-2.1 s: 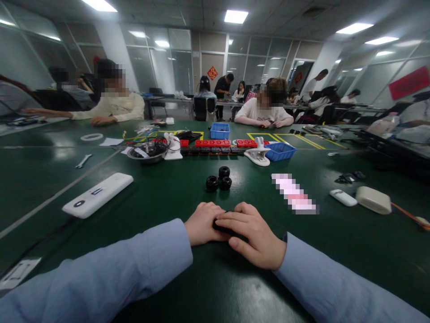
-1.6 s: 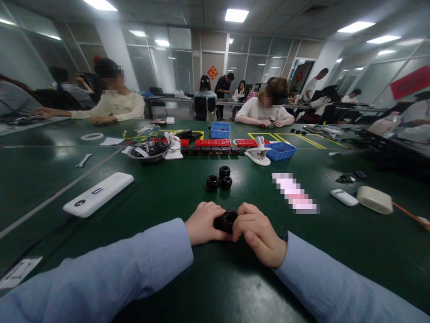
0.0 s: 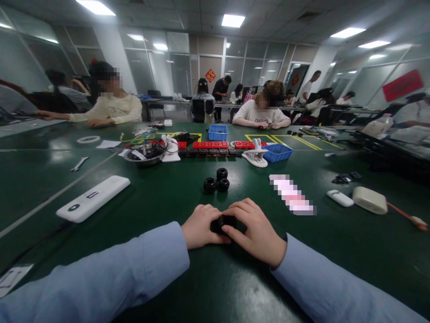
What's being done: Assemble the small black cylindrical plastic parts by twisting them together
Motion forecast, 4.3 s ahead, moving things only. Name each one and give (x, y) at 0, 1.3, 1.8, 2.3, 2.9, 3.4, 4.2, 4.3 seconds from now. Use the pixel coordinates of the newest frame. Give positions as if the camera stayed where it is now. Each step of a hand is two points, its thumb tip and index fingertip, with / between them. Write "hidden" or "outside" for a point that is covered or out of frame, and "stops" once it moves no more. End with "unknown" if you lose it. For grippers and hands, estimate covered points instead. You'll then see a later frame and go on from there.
right hand: (224, 226)/(223, 218) (223, 234)/(214, 223) (224, 243)/(221, 246) (228, 228)/(238, 242) (229, 215)/(231, 214) (227, 224)/(225, 217) (226, 225)/(224, 217) (225, 227)/(224, 217)

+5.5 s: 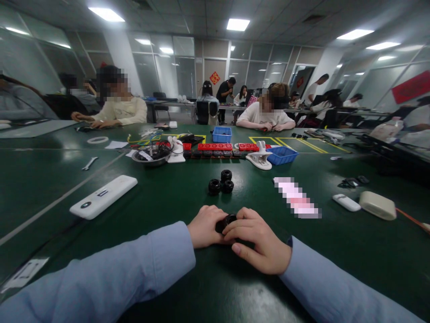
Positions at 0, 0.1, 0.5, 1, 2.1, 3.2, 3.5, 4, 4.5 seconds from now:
right hand: (232, 246)/(225, 247) (234, 244)/(230, 249) (235, 230)/(248, 243) (238, 209)/(241, 221) (229, 231)/(229, 207) (233, 225)/(225, 218) (231, 233)/(220, 226) (236, 241)/(231, 246) (242, 207)/(239, 214)

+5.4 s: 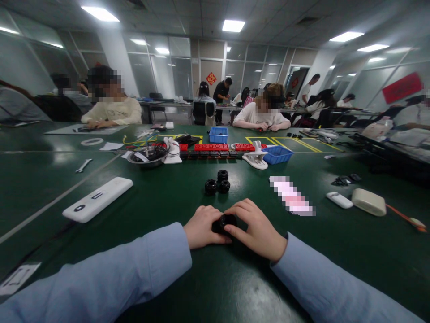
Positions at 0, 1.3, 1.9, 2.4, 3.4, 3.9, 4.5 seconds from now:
right hand: (225, 227)/(225, 218) (225, 231)/(218, 222) (223, 241)/(214, 235) (227, 238)/(228, 247) (231, 210)/(233, 220) (224, 225)/(224, 215) (223, 226)/(224, 217)

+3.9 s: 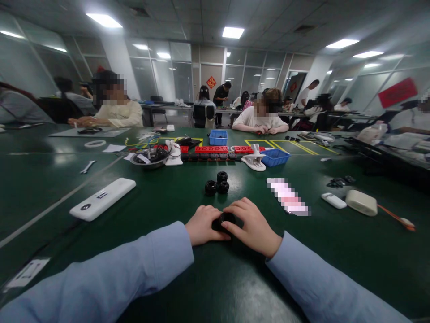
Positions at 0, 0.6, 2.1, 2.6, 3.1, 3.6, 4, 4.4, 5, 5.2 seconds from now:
right hand: (223, 222)/(223, 214) (222, 223)/(223, 215) (221, 238)/(215, 241) (223, 235)/(231, 247) (224, 227)/(235, 241) (230, 209)/(232, 210) (225, 223)/(224, 215) stops

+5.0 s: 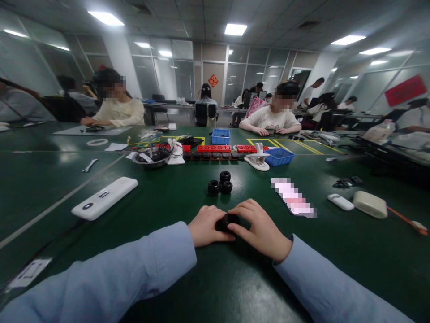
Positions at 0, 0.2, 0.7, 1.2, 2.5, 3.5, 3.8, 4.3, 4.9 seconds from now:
right hand: (229, 225)/(228, 216) (230, 225)/(227, 217) (228, 229)/(219, 218) (227, 240)/(215, 231) (233, 219)/(233, 210) (228, 233)/(233, 219) (228, 226)/(231, 218) (227, 229)/(223, 218) (227, 242)/(219, 236)

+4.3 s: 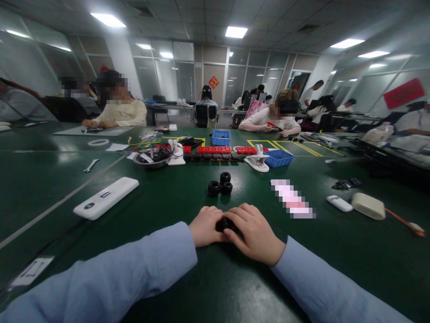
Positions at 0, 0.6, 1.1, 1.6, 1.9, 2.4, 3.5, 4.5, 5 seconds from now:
left hand: (232, 238)/(224, 226) (230, 236)/(223, 228) (234, 239)/(224, 228) (236, 242)/(226, 226) (235, 242)/(226, 225) (234, 242)/(231, 220) (231, 239)/(224, 226) stops
right hand: (227, 229)/(223, 219) (227, 242)/(219, 236) (231, 232)/(238, 241) (234, 213)/(237, 221) (234, 215)/(232, 213) (228, 224)/(228, 211) (231, 230)/(223, 219) (229, 227)/(237, 243) (234, 216)/(237, 222)

